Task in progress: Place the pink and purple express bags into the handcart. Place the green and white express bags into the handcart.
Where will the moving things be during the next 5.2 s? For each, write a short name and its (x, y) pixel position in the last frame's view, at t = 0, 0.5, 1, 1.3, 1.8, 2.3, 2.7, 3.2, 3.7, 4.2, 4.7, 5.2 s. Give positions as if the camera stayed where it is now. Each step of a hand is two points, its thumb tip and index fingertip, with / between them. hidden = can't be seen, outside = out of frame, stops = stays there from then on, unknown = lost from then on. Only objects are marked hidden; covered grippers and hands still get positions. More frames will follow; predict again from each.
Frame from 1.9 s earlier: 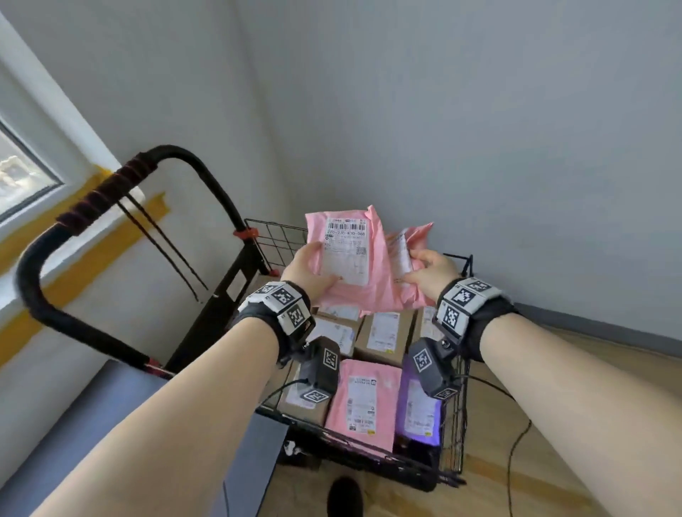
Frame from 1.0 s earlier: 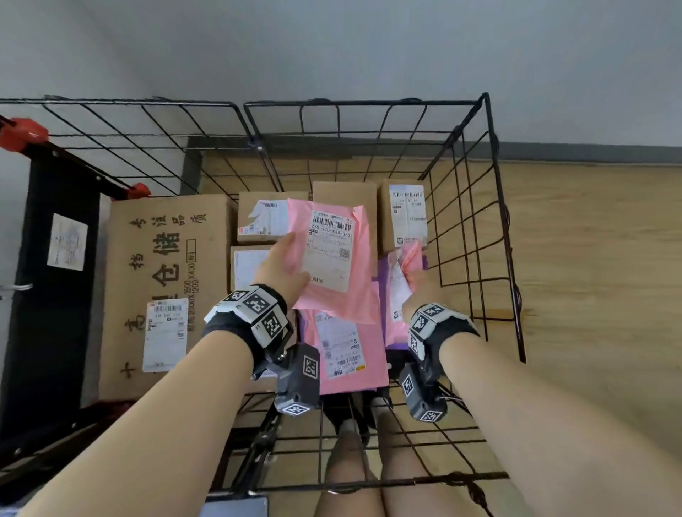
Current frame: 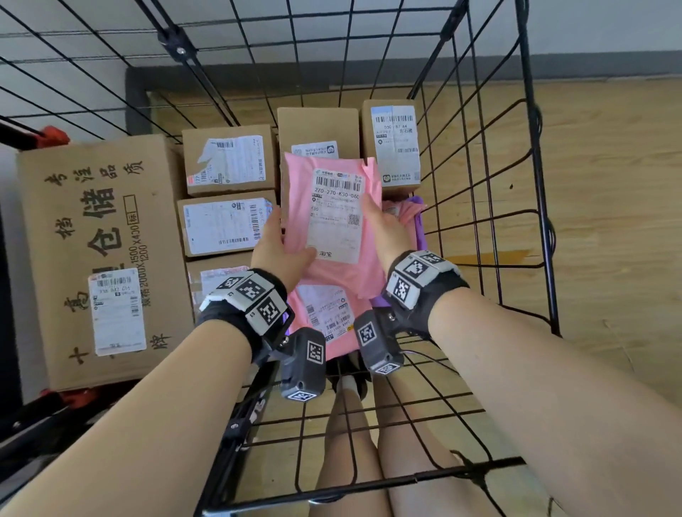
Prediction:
flat pink express bag: (334, 224) (399, 245) (386, 246) (394, 244) (397, 244) (401, 288) stops
pink express bag with yellow-marked label: (328, 316) (324, 299) (323, 294) (324, 293) (326, 294) (326, 323) stops
left hand: (312, 249)/(279, 207) (323, 293)/(312, 274) (323, 290)/(310, 275) (324, 288)/(306, 276) (316, 286)/(308, 288) (282, 262)/(276, 287) (150, 257)/(153, 253) unknown
right hand: (354, 201)/(351, 216) (411, 259)/(425, 245) (408, 240)/(408, 213) (386, 274)/(379, 224) (364, 243)/(395, 208) (356, 246)/(364, 243) (298, 201)/(324, 197) unknown

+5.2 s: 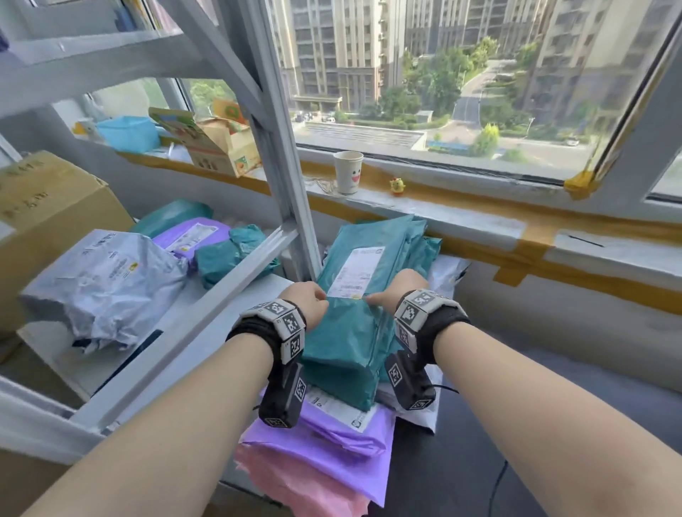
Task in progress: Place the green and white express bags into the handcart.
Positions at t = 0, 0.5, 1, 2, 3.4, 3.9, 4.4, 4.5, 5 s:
long green express bag: (357, 286) (375, 291) (421, 306) outside hidden hidden outside outside outside
long green express bag: (418, 250) (418, 250) (341, 287) (582, 328) hidden outside outside outside outside
left hand: (324, 297)/(323, 297) (328, 296)/(320, 291) (348, 305)/(319, 295) (538, 321)/(536, 297) unknown
right hand: (365, 296)/(393, 297) (415, 293)/(416, 293) (460, 326)/(480, 315) outside unknown

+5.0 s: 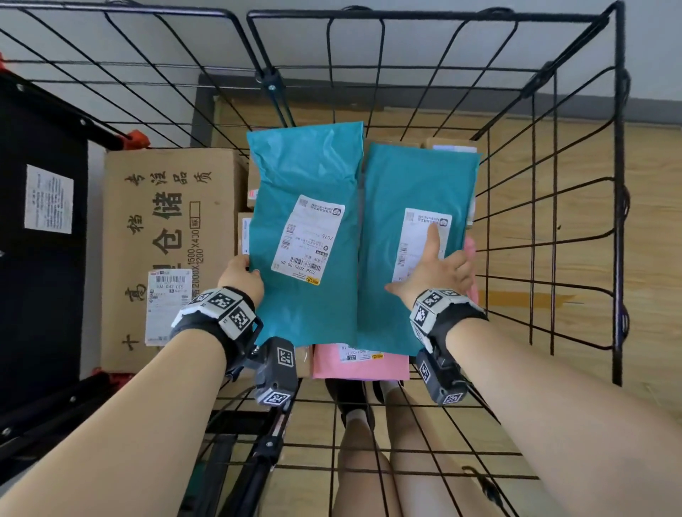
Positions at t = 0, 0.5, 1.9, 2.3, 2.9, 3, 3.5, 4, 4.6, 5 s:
long green express bag: (416, 246) (389, 235) (435, 154) (435, 154) (435, 154) (435, 154) (435, 154) (435, 154) hidden hidden
long green express bag: (307, 236) (298, 230) (348, 225) (409, 219) (423, 261) (421, 261) (423, 264) (410, 271) stops
left hand: (254, 269)/(252, 259) (320, 291)/(301, 229) (365, 290)/(354, 219) (405, 282)/(415, 236) (390, 265)/(387, 248) (387, 271)/(383, 260) (377, 268)/(396, 238) (350, 276)/(364, 245) outside/(221, 400) unknown
right hand: (384, 286)/(434, 228) (380, 281)/(381, 220) (372, 249)/(396, 245) (444, 263)/(472, 219) (419, 282)/(429, 231) (418, 292)/(425, 229) (415, 285)/(422, 217) (436, 275)/(438, 282) (356, 371)/(363, 352) outside

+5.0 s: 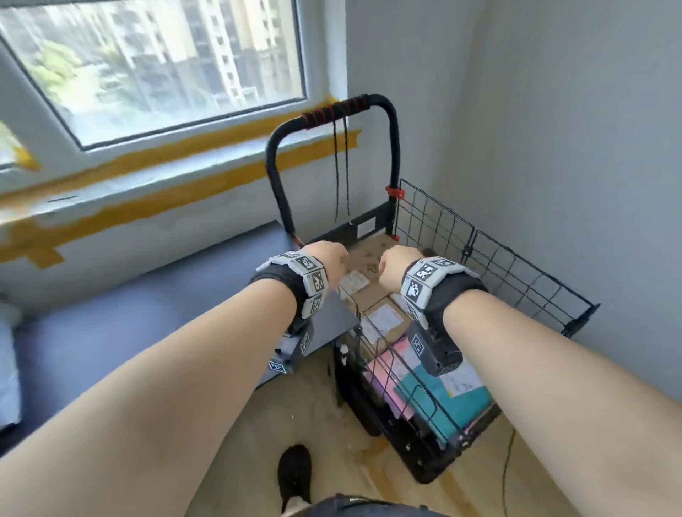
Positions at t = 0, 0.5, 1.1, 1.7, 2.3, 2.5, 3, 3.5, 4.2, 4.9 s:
long green express bag: hidden outside outside outside outside outside outside outside (291, 220) (517, 272)
long green express bag: hidden outside outside outside outside outside outside outside (132, 197) (456, 217)
left hand: (341, 261)/(346, 251) (43, 340)/(57, 320) outside outside outside outside outside outside (127, 219)/(139, 219) (423, 218)/(420, 222)
right hand: (376, 282)/(379, 283) (143, 320)/(149, 321) outside outside outside outside outside outside/(3, 300) (299, 226)/(316, 223) (537, 283)/(534, 283)

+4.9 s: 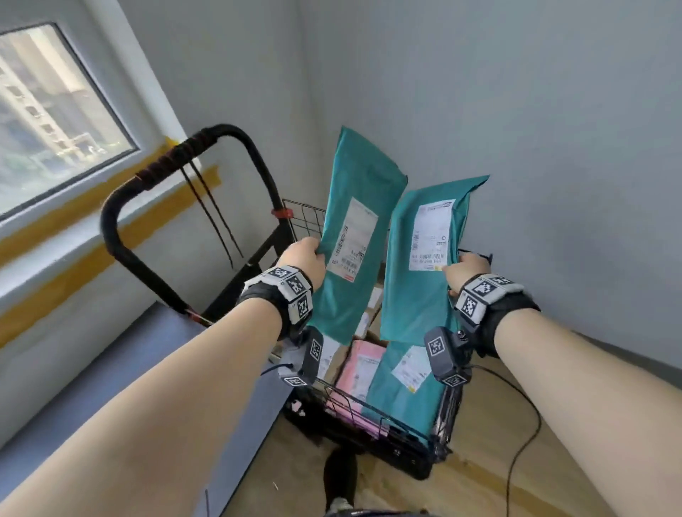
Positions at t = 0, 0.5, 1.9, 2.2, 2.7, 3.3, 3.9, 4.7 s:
long green express bag: (425, 261) (423, 307) (436, 320) (436, 320) (436, 320) (436, 320) (436, 320) hidden
long green express bag: (352, 237) (371, 266) (399, 347) (397, 349) (402, 359) (391, 364) stops
left hand: (320, 250)/(319, 252) (348, 267)/(343, 272) (373, 328)/(366, 328) (369, 336)/(365, 327) (367, 340)/(369, 333) (369, 305)/(371, 303) (373, 274)/(372, 275) outside
right hand: (445, 269)/(443, 268) (427, 330)/(435, 332) (425, 337)/(437, 337) (382, 350)/(392, 317) (384, 356)/(402, 325) (391, 328)/(399, 330) (396, 302)/(406, 303) (73, 515)/(89, 495)

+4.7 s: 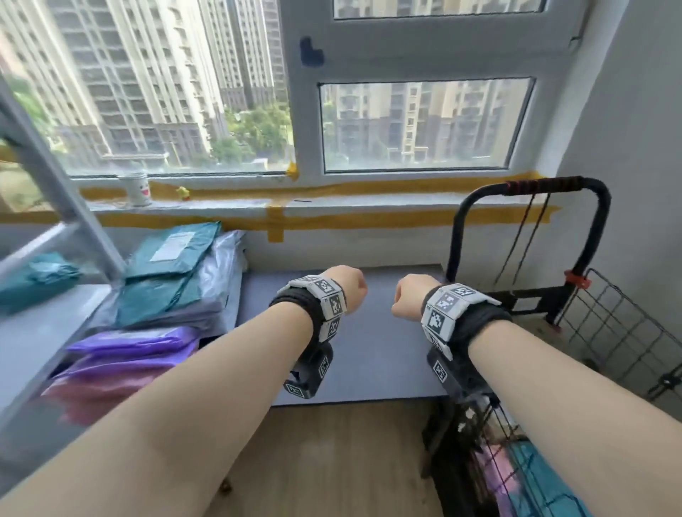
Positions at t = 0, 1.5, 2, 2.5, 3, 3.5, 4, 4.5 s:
short green express bag: (173, 249) (159, 234) (170, 234) (198, 227) (315, 238) (571, 276) outside outside
small green express bag: (149, 298) (150, 286) (148, 280) (134, 253) (211, 243) (460, 257) outside (675, 355)
left hand: (362, 283)/(359, 288) (151, 284)/(125, 287) (135, 282)/(131, 285) (145, 255)/(146, 255) (223, 220)/(222, 220) (438, 219)/(431, 217) (658, 288)/(646, 283) (662, 333)/(657, 337)
right hand: (397, 307)/(398, 309) (181, 255)/(208, 249) (215, 251)/(216, 252) (249, 242)/(252, 243) (367, 260)/(371, 262) (612, 306)/(608, 305) outside outside

